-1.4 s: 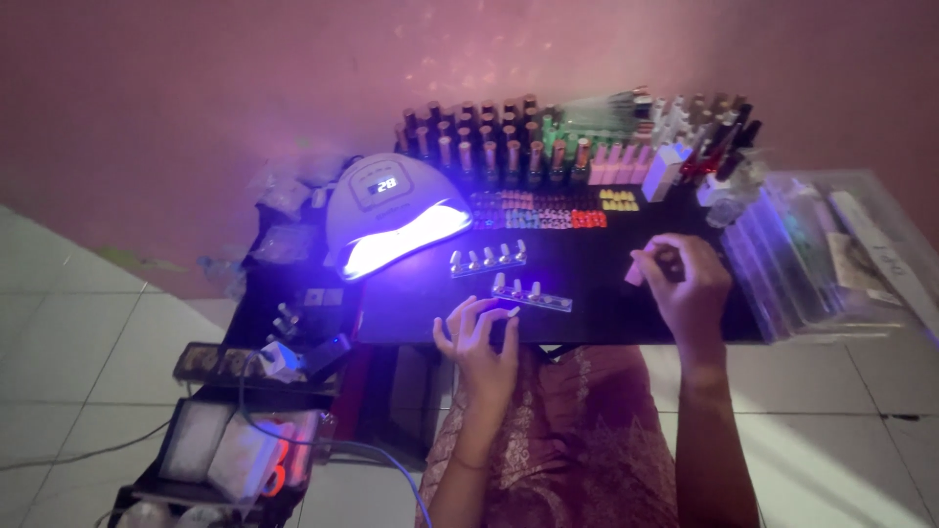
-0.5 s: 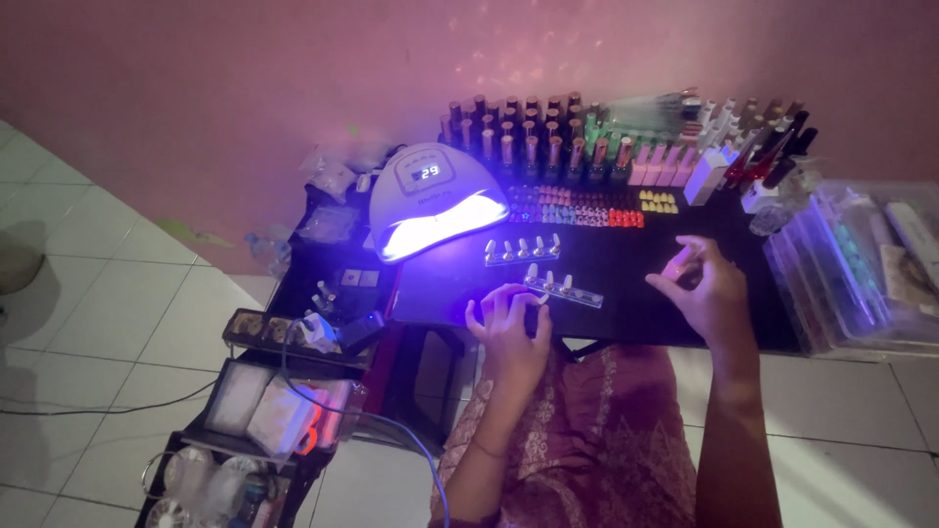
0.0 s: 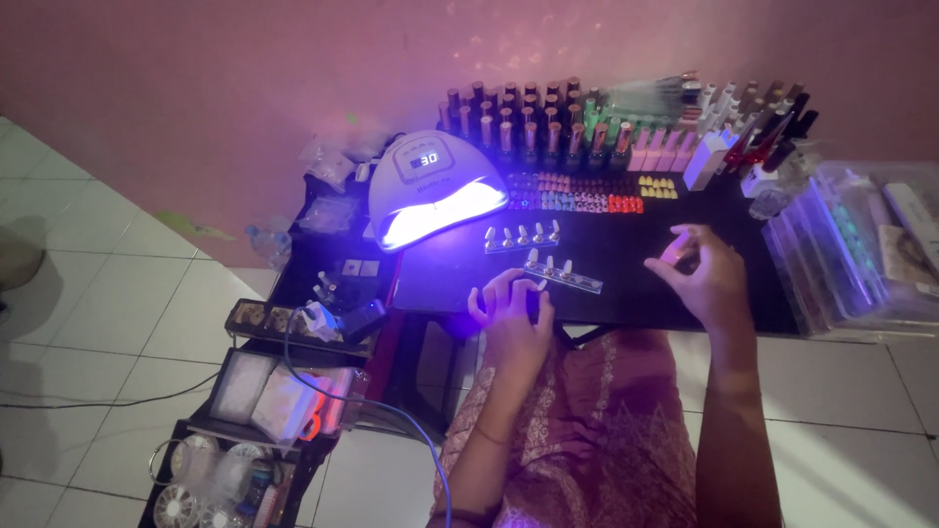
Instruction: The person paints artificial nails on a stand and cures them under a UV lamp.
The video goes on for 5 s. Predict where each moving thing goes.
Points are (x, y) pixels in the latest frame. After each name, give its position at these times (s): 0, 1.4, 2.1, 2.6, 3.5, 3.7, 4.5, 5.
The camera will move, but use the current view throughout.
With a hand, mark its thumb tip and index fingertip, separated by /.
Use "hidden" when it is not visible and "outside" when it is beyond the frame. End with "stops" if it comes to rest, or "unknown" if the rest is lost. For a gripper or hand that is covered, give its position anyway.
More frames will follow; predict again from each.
left hand: (547, 298)/(536, 294) (547, 297)/(538, 296) (549, 296)/(537, 296) (553, 298)/(539, 297) (474, 242)/(453, 229) (470, 232)/(437, 217) (462, 229)/(438, 212) (463, 227)/(444, 222)

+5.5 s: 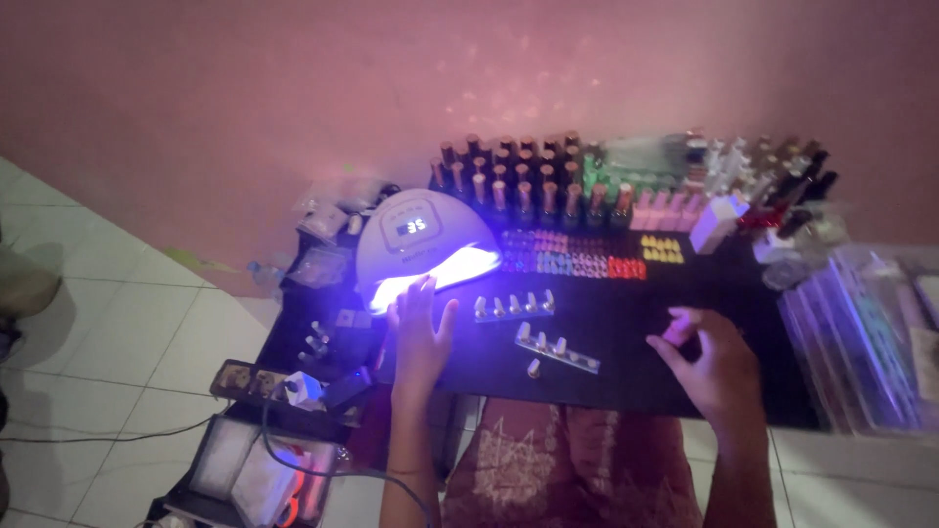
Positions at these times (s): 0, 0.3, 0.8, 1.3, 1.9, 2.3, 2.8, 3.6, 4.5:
left hand: (455, 304)/(436, 278) (544, 421)/(543, 378) (605, 416)/(584, 365) (609, 417)/(582, 362) (612, 437)/(588, 375) (567, 447)/(551, 409) (550, 428)/(530, 375) (452, 296)/(424, 279) (485, 334)/(472, 318)
right hand: (657, 345)/(676, 314) (659, 348)/(677, 319) (654, 353)/(673, 321) (653, 350)/(672, 319) (652, 352)/(672, 319) (656, 353)/(675, 323) (654, 350)/(673, 319) (645, 351)/(667, 325) (644, 355)/(697, 305)

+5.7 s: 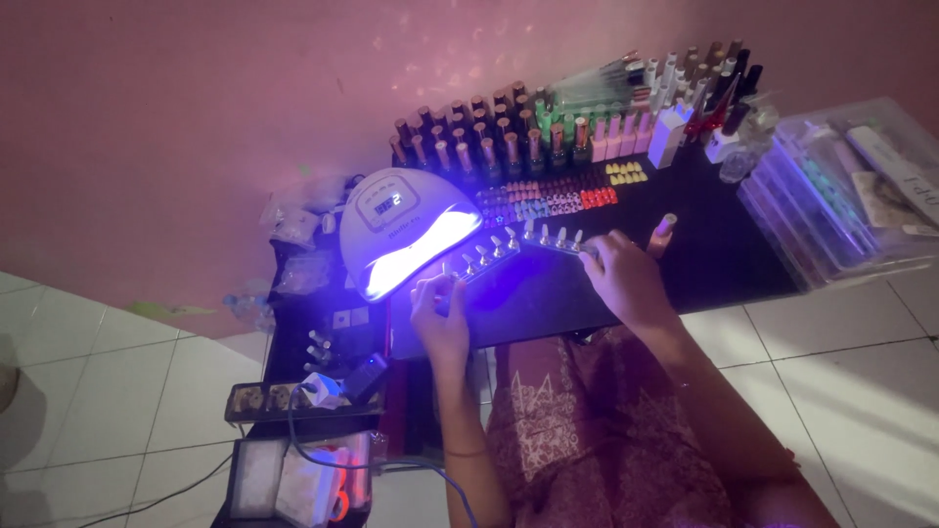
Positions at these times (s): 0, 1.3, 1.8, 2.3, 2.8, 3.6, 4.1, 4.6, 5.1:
clear nail stand strip: (489, 260) (536, 295) stops
artificial nail on a peg: hidden (497, 287) (478, 278) stops
pink polish cap with brush: (668, 223) (668, 223) (668, 223) (671, 231) (671, 231) (683, 220) (682, 218) (678, 221) (687, 210)
left hand: (465, 283)/(457, 286) (509, 295)/(497, 299) (487, 288)/(481, 295) stops
right hand: (585, 259)/(590, 251) (575, 305)/(578, 293) (643, 252)/(665, 254) (659, 228)/(672, 224) (650, 230)/(674, 227) (673, 213)/(674, 206) (673, 213)/(674, 202) (667, 219)/(668, 210) (669, 208)/(684, 200)

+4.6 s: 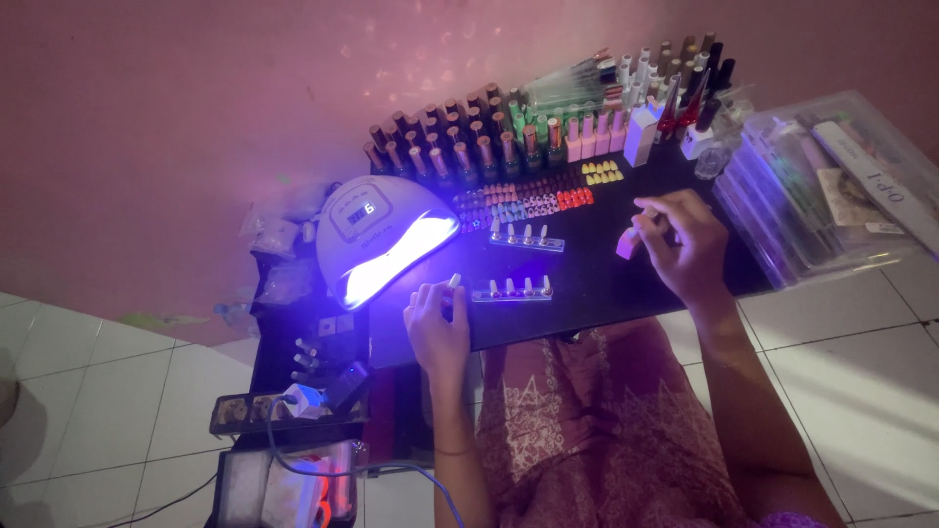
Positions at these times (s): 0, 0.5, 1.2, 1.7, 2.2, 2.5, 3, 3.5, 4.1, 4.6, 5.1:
artificial nail on a peg: (455, 282) (454, 282) (454, 282) (454, 281) (453, 280) (478, 295) (595, 302) stops
pink polish cap with brush: (647, 216) (658, 204) (657, 207) (651, 215) (655, 213) (673, 215) (643, 263) (624, 286) stops
left hand: (462, 291)/(457, 296) (462, 291)/(456, 297) (462, 291)/(456, 296) (461, 292)/(455, 299) (461, 291)/(456, 297) (484, 294)/(483, 295) (596, 302)/(597, 293) (594, 302)/(594, 294) stops
right hand: (637, 213)/(637, 204) (640, 202)/(654, 193) (641, 201)/(656, 196) (631, 211)/(646, 203) (638, 208)/(649, 202) (676, 203)/(676, 202) (644, 249)/(637, 255) (609, 281)/(619, 279) stops

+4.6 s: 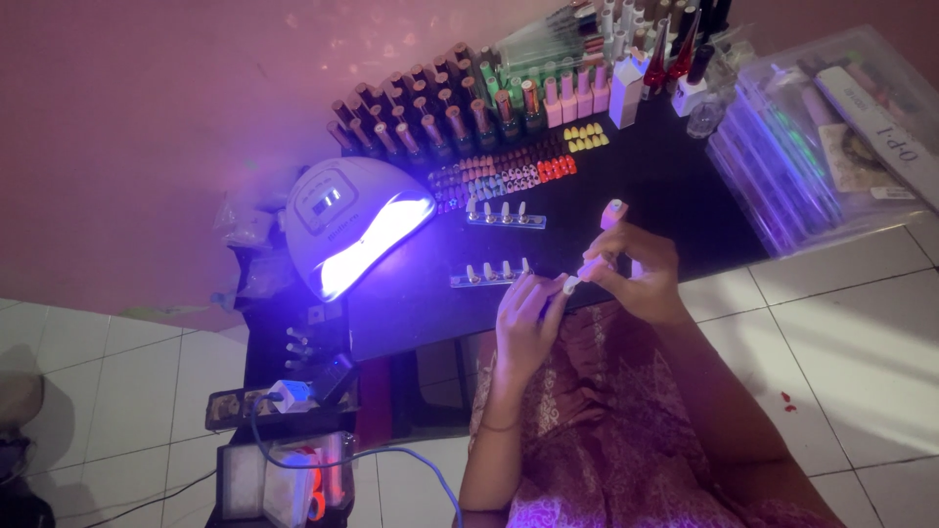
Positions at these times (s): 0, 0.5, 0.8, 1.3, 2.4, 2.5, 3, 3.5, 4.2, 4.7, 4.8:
right hand: (579, 271)/(588, 262) (578, 270)/(588, 267) (592, 244)/(597, 243) (595, 242)/(598, 244) (578, 261)/(585, 252) (584, 254)/(590, 248) (585, 254)/(591, 252) (587, 254)/(591, 254) (574, 268)/(583, 258) (578, 256)/(590, 255) (588, 247)/(597, 243)

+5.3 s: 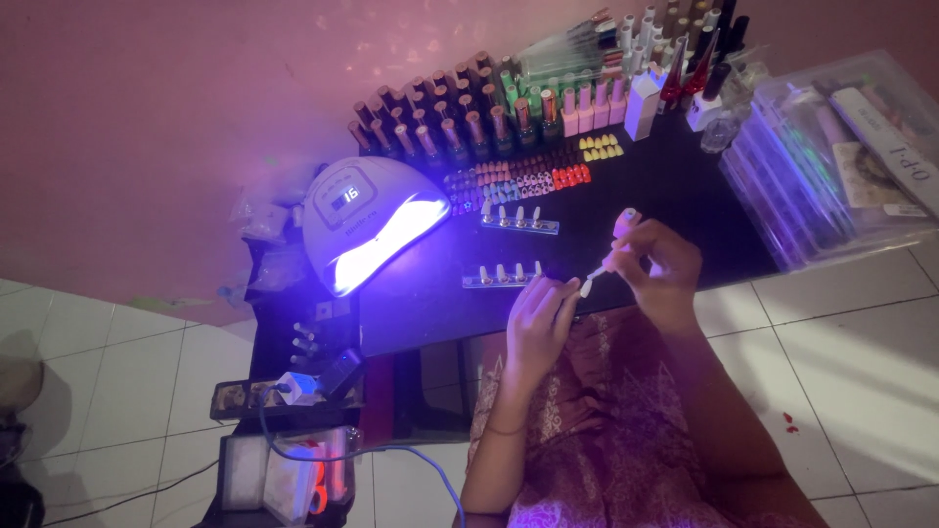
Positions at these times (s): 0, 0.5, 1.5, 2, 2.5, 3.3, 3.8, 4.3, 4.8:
right hand: (608, 251)/(611, 249) (605, 251)/(611, 249) (604, 255)/(606, 257) (609, 253)/(611, 255) (610, 246)/(613, 247) (593, 269)/(597, 266) (623, 241)/(627, 224) (609, 256)/(619, 248) (598, 279)/(609, 263)

